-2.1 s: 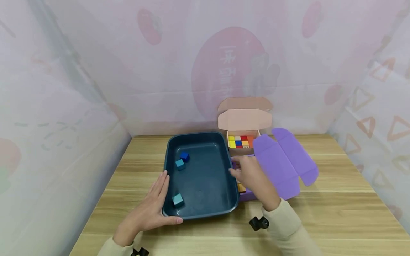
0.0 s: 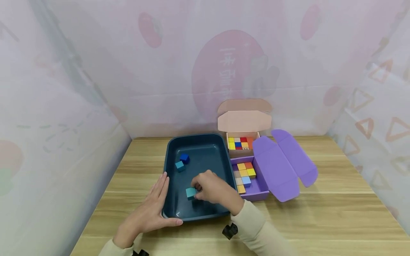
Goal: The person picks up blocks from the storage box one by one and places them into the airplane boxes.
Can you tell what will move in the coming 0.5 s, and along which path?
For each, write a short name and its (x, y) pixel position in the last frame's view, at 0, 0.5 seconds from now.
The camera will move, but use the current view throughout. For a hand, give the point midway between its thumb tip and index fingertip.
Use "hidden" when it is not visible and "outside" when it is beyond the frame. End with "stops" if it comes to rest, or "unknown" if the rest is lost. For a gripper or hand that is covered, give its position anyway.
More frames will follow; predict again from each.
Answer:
teal cube block: (191, 193) (219, 184)
right hand: (187, 192) (215, 184)

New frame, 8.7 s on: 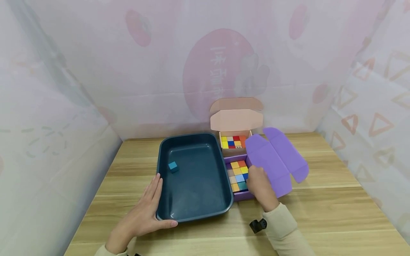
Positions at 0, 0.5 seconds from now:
right hand: (245, 178) (226, 170)

